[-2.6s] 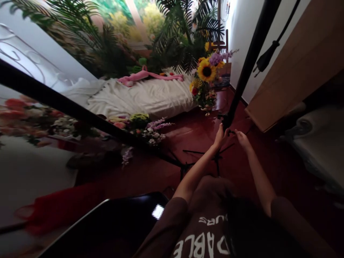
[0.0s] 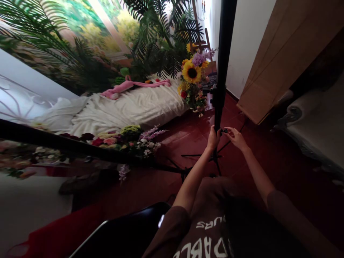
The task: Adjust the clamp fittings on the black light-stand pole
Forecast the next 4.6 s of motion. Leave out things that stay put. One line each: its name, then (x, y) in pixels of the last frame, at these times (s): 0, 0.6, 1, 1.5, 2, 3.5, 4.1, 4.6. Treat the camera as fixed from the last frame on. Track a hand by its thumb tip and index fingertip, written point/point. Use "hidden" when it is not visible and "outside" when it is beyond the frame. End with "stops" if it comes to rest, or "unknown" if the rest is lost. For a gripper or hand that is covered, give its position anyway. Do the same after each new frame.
black light-stand pole: (78, 145) (78, 145) (78, 145) (78, 145) (63, 173) (38, 178) (9, 167) (33, 158)
left hand: (219, 129)/(218, 127) (219, 129)/(218, 127) (215, 136)/(214, 133) (150, 173)/(151, 172) (135, 157)/(137, 153) (135, 159)/(135, 153) (135, 157)/(137, 153) (137, 157)/(138, 152)
right hand: (225, 134)/(224, 129) (224, 128)/(228, 134) (223, 137)/(221, 136) (203, 155)/(199, 155) (156, 153)/(152, 161) (107, 161)/(108, 154) (89, 157)/(89, 145) (145, 164)/(144, 154)

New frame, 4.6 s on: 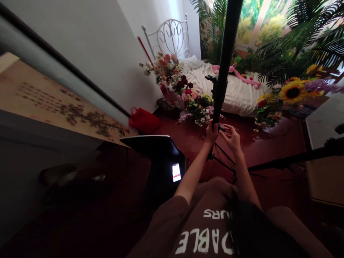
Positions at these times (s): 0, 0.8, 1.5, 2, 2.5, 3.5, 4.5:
black light-stand pole: (331, 149) (331, 149) (331, 149) (331, 149) (331, 149) (341, 139) (338, 139)
right hand: (221, 132)/(223, 126) (223, 133)/(224, 129) (224, 130)/(223, 132) (224, 141)/(221, 145) (244, 174)/(244, 175) (295, 171)/(293, 171) (289, 169)/(291, 168)

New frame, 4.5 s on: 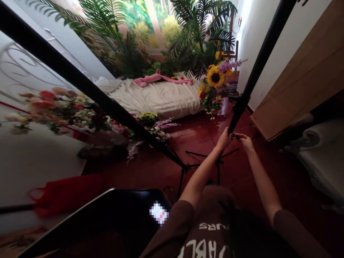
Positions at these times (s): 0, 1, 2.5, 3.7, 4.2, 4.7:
black light-stand pole: (243, 100) (245, 95) (234, 117) (230, 124) stops
black light-stand pole: (110, 108) (110, 108) (110, 108) (110, 108) (118, 111) (120, 110)
left hand: (233, 133)/(232, 131) (232, 133)/(231, 131) (231, 133)/(229, 131) (151, 160)/(153, 157) (150, 142)/(154, 139) (148, 140)/(153, 138)
right hand: (235, 137)/(237, 135) (236, 100)/(244, 85) (235, 134)/(236, 130) (209, 152)/(213, 152) (164, 140)/(173, 144) (159, 145)/(169, 141)

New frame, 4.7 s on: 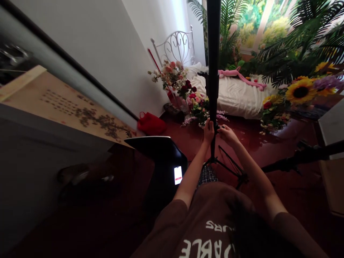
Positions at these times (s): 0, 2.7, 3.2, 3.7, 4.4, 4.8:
black light-stand pole: (306, 156) (306, 156) (306, 156) (306, 156) (320, 148) (323, 148)
black light-stand pole: (213, 86) (213, 106) (213, 106) (208, 100) stops
right hand: (216, 128)/(224, 130) (219, 128)/(221, 131) (226, 136)/(223, 139) (278, 169)/(279, 172) (301, 170)/(294, 173) (299, 173)/(298, 170)

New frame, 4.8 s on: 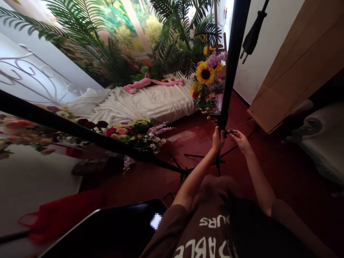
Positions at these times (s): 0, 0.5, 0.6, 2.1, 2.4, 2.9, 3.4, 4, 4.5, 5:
black light-stand pole: (225, 110) (225, 111) (225, 110) (228, 89) (228, 90) (229, 88) (229, 88) (224, 97) stops
black light-stand pole: (89, 136) (89, 136) (89, 136) (89, 136) (89, 136) (89, 136) (89, 136) (89, 136) (115, 137) (118, 140)
left hand: (223, 130)/(222, 128) (222, 131)/(222, 128) (221, 131)/(222, 128) (223, 131)/(222, 127) (223, 131)/(222, 128) (223, 131)/(222, 128) (223, 131)/(222, 128) (147, 155)/(147, 151) (133, 154)/(135, 148) (134, 152)/(138, 147)
right hand: (229, 134)/(230, 132) (224, 133)/(224, 126) (221, 130)/(223, 124) (233, 136)/(234, 129) (230, 136)/(232, 128) (230, 130)/(231, 126) (230, 134)/(229, 132) (211, 149)/(211, 148) (164, 148)/(161, 152) (151, 144)/(153, 156)

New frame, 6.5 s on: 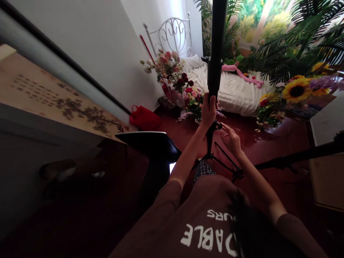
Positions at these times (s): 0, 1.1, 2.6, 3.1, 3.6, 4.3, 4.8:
black light-stand pole: (336, 147) (336, 147) outside outside outside outside outside
left hand: (213, 96)/(217, 96) (214, 104)/(216, 102) (287, 161)/(287, 158) stops
right hand: (221, 133)/(220, 125) (225, 122)/(219, 131) (300, 168)/(290, 167) (296, 167)/(287, 169) (295, 172)/(293, 171) (295, 172)/(303, 166) (324, 138)/(343, 132)

